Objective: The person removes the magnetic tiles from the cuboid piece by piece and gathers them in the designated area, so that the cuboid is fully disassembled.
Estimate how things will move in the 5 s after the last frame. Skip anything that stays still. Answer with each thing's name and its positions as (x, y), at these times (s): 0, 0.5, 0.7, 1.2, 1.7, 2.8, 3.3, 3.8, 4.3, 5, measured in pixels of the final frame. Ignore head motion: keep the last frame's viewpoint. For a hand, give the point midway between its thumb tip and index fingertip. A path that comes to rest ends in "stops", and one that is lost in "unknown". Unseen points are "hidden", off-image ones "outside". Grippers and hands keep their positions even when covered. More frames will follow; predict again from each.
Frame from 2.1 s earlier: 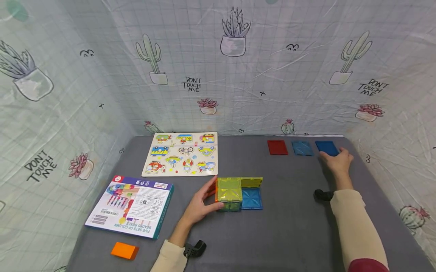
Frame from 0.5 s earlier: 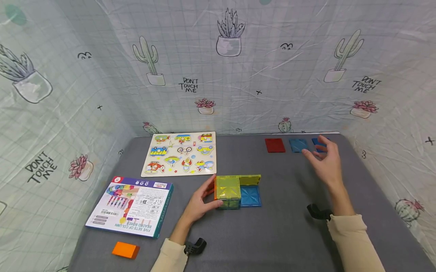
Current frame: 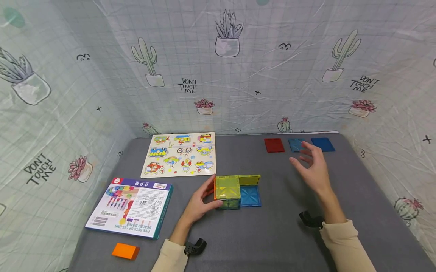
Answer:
right hand: (296, 151) (280, 161) (273, 166) (260, 174) (254, 179) stops

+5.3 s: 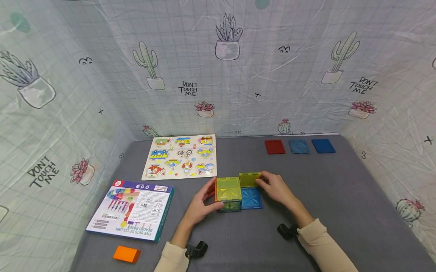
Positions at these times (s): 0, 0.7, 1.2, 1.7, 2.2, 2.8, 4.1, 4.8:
yellow square magnetic tile: (250, 180) (253, 175) (255, 174) (258, 171) (263, 166) (266, 164) (278, 165) (281, 166)
right hand: (255, 181) (258, 178) (259, 178) (262, 172) (269, 166) (272, 163) (288, 166) (289, 170)

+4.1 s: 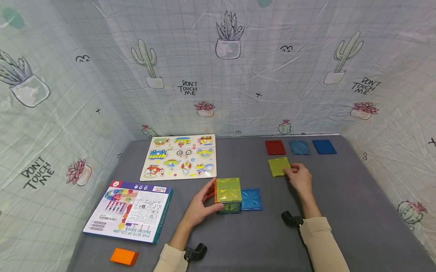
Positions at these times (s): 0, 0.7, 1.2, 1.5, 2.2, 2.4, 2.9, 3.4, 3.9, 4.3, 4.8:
right hand: (288, 167) (290, 171) (289, 172) (290, 172) (282, 166) (278, 167) (269, 171) (259, 177) (253, 182) (250, 188) (248, 198)

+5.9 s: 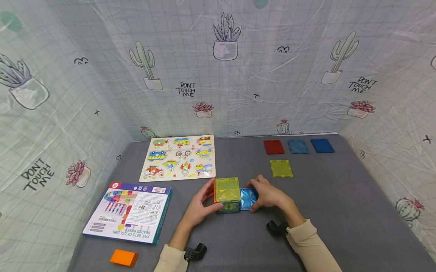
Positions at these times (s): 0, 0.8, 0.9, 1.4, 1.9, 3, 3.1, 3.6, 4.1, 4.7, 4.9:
blue square magnetic tile: (249, 198) (250, 197) (250, 197) (251, 190) (251, 182) (274, 162) (277, 160) (293, 157) (302, 158) (308, 162) (307, 163)
right hand: (247, 200) (248, 192) (249, 191) (254, 184) (257, 179) (283, 159) (287, 158) (304, 157) (314, 158) (319, 162) (318, 164)

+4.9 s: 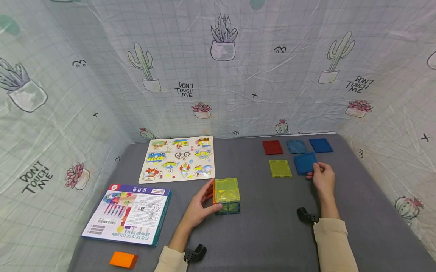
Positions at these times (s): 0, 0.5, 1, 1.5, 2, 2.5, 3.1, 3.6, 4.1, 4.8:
right hand: (316, 163) (313, 167) (310, 171) (310, 172) (311, 170) (311, 164) (306, 157) (294, 155) (281, 156) (261, 163)

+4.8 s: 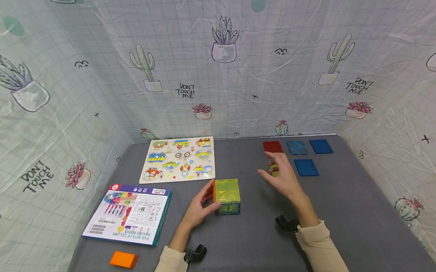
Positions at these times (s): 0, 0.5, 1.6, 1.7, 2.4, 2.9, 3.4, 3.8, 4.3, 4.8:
right hand: (261, 164) (247, 172) (231, 187) (230, 188) (230, 190) stops

